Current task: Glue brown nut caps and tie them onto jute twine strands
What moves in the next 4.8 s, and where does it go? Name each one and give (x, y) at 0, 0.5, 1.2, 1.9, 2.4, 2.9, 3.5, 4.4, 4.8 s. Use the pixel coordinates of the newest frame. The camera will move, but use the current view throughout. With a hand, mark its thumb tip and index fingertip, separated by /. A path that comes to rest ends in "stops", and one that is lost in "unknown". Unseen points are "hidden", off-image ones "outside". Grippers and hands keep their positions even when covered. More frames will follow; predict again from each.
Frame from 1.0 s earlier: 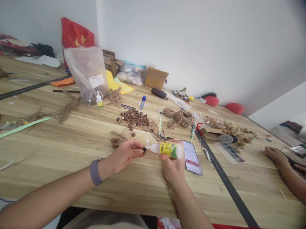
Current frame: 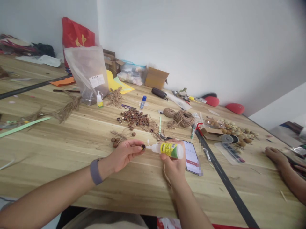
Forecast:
large glue bottle with yellow-green label: (167, 149) (164, 151) (165, 150) (165, 150) (166, 149) (173, 137) (169, 139) stops
brown nut cap: (143, 147) (143, 146) (142, 146) (143, 146) (143, 147) (144, 149) (141, 161) (141, 159) (141, 159)
left hand: (144, 148)/(142, 143) (143, 148)/(142, 143) (143, 148)/(142, 143) (143, 148)/(142, 143) (143, 149)/(142, 144) (143, 151)/(143, 145) (141, 165)/(144, 165) (138, 158)/(144, 155) (126, 125)/(123, 136)
right hand: (160, 154)/(166, 146) (158, 155)/(165, 149) (159, 156)/(165, 147) (159, 157)/(165, 147) (160, 154)/(166, 146) (174, 139)/(179, 135) (173, 136)/(168, 137) (173, 137)/(168, 137) (173, 136)/(165, 135)

